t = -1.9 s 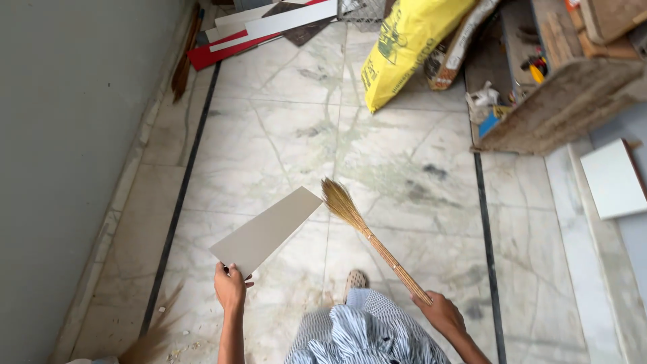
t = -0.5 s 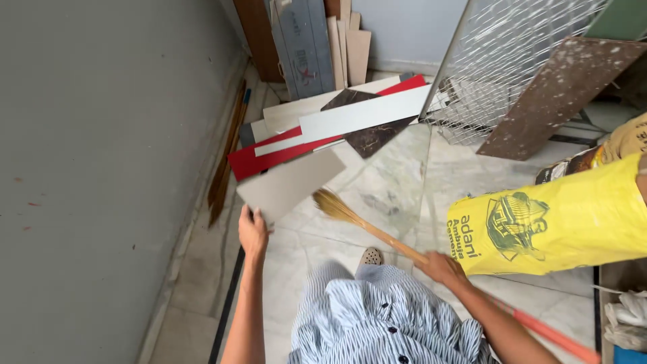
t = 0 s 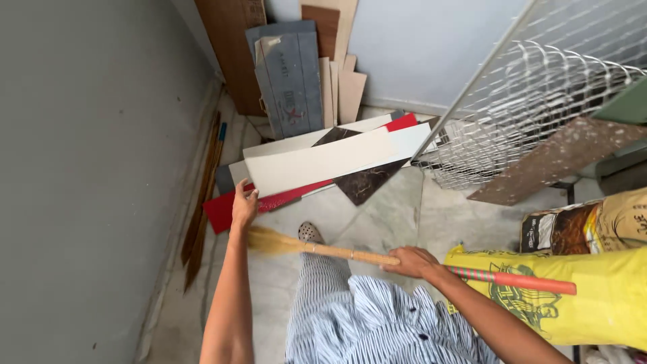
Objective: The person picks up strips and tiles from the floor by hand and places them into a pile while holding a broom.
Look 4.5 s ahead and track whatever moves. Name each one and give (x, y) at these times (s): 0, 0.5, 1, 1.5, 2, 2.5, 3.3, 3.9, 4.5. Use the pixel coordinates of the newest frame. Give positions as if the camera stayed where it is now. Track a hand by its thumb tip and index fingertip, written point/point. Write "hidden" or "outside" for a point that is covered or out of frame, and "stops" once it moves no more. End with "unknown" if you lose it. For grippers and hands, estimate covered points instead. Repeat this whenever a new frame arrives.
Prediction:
grass broom with orange handle: (362, 257) (375, 182) (394, 163) (318, 163) (296, 253) outside outside outside outside
left hand: (255, 190)/(245, 179) (258, 241)/(257, 237) (305, 273)/(305, 268) (338, 311)/(335, 306) outside outside outside outside outside
right hand: (383, 270)/(390, 260) (405, 195)/(412, 191) (427, 172)/(421, 170) (364, 160)/(353, 151) (324, 239)/(318, 234) (248, 360)/(238, 348) outside outside outside

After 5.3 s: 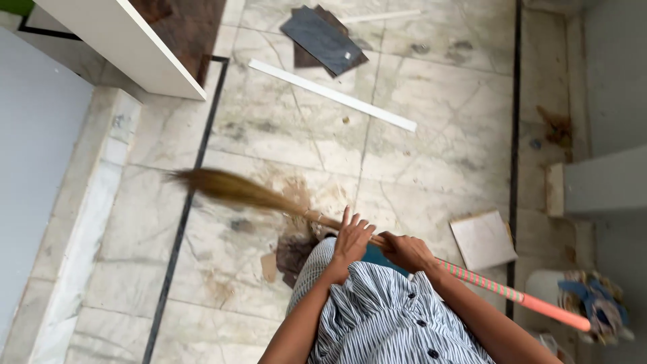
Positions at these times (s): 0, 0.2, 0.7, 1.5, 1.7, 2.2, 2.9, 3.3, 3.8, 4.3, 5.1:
grass broom with orange handle: (344, 229) (344, 167) (375, 91) outside outside (312, 39) (330, 76) (314, 60) (331, 52) (344, 38) (332, 20)
blue-grey marbled tile: (321, 40) (321, 40) (321, 40) (321, 40) (321, 40) (321, 40) (321, 42) (329, 26) (346, 3) outside outside
left hand: (361, 237)/(374, 226) (332, 188)/(339, 173) (269, 102)/(271, 101) (263, 4)/(264, 10) outside/(254, 1) (271, 39)/(268, 39) (284, 40)/(281, 42) (291, 25)/(291, 27) (321, 1)/outside outside outside
right hand: (384, 252)/(383, 238) (384, 196)/(391, 193) (389, 115)/(398, 120) (319, 1)/(325, 1) (308, 2)/(309, 0) (313, 49)/(318, 43) (318, 81)/(325, 79) (309, 66)/(317, 66) (318, 54)/(329, 58) (319, 39)/(330, 47) (338, 30)/(340, 31)

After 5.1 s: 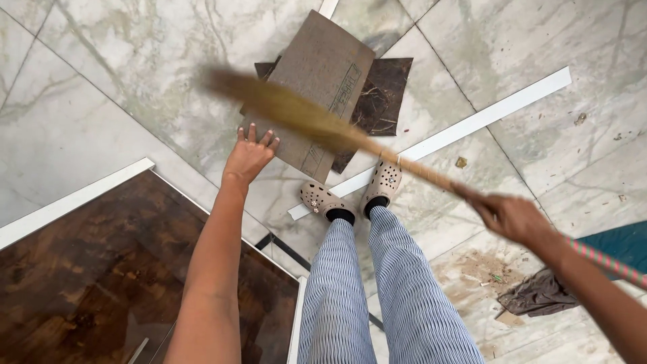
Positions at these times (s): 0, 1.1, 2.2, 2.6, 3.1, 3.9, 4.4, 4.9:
grass broom with orange handle: (409, 166) (462, 142) (425, 189) (477, 208) (589, 281) outside outside outside
blue-grey marbled tile: (315, 91) (311, 102) (267, 67) (292, 93) (316, 127) (600, 276) outside outside
left hand: (262, 151)/(272, 139) (259, 157)/(277, 138) (266, 133)/(229, 110) (263, 237)/(198, 196) (279, 302)/(212, 238) outside outside outside
right hand: (471, 205)/(457, 185) (498, 204)/(495, 181) (479, 280)/(478, 252) (536, 304)/(534, 269) outside/(600, 344) outside outside outside

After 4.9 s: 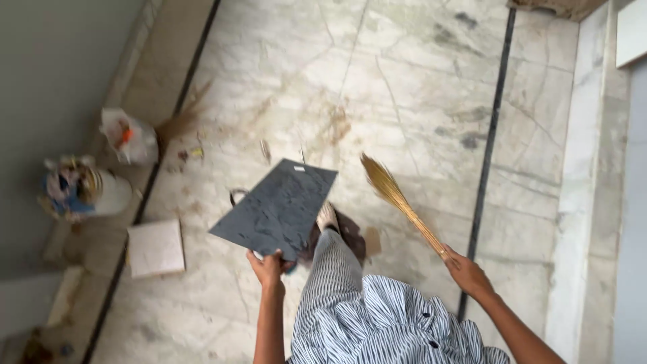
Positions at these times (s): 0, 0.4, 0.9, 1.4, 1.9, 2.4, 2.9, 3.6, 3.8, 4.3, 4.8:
grass broom with orange handle: (419, 223) (406, 118) (418, 9) outside outside outside outside outside outside outside outside
blue-grey marbled tile: (279, 208) (270, 124) (281, 33) outside outside outside outside outside outside hidden hidden
left hand: (278, 249)/(253, 241) (263, 117)/(239, 110) outside outside outside outside outside outside outside outside outside
right hand: (443, 258)/(442, 243) (423, 143)/(428, 137) (433, 21)/(435, 25) outside outside outside outside outside outside outside outside

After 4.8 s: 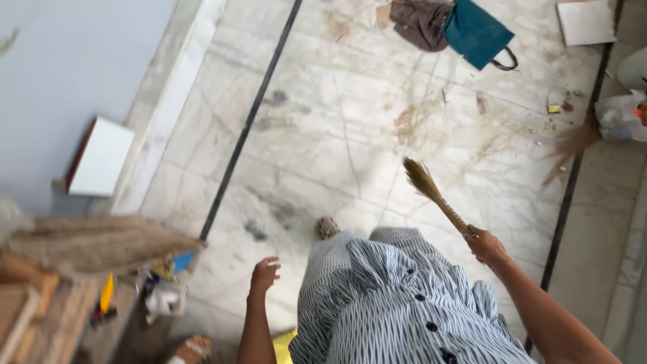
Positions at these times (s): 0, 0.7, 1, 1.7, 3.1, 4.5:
grass broom with orange handle: (449, 212) (417, 67) outside outside outside outside
left hand: (280, 260)/(280, 253) (281, 77)/(283, 78) (290, 11)/(293, 16) outside outside outside
right hand: (463, 233)/(469, 225) (424, 79)/(429, 81) (424, 2)/(429, 5) outside outside outside

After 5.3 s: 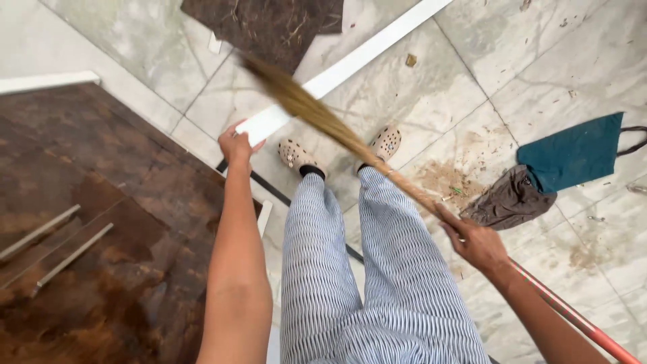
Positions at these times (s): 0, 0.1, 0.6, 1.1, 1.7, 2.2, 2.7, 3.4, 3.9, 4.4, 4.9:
grass broom with orange handle: (386, 170) (422, 160) (417, 143) (490, 81) (550, 65) (339, 166) (425, 144) (504, 123) (327, 156) (476, 148) (441, 99)
long narrow white strip: (344, 69) (348, 62) (366, 44) (360, 43) outside (338, 63) (320, 100) (329, 80) (325, 73) (309, 102) (322, 102)
left hand: (247, 134)/(248, 121) (242, 136)/(245, 123) (233, 128)/(235, 119) (225, 121)/(224, 110) (224, 86)/(244, 67) (154, 117)/(170, 104) (174, 134)/(185, 121) (172, 132)/(181, 119) (167, 108)/(177, 92) (149, 105)/(157, 93) (144, 113)/(141, 105)
right hand: (443, 228)/(438, 203) (463, 212)/(462, 188) (453, 199)/(454, 178) (494, 133)/(500, 115) (541, 143)/(558, 118) (420, 227)/(408, 202) (449, 197)/(450, 175) (502, 155)/(508, 144) (386, 208)/(379, 184) (489, 182)/(494, 181) (449, 181)/(458, 155)

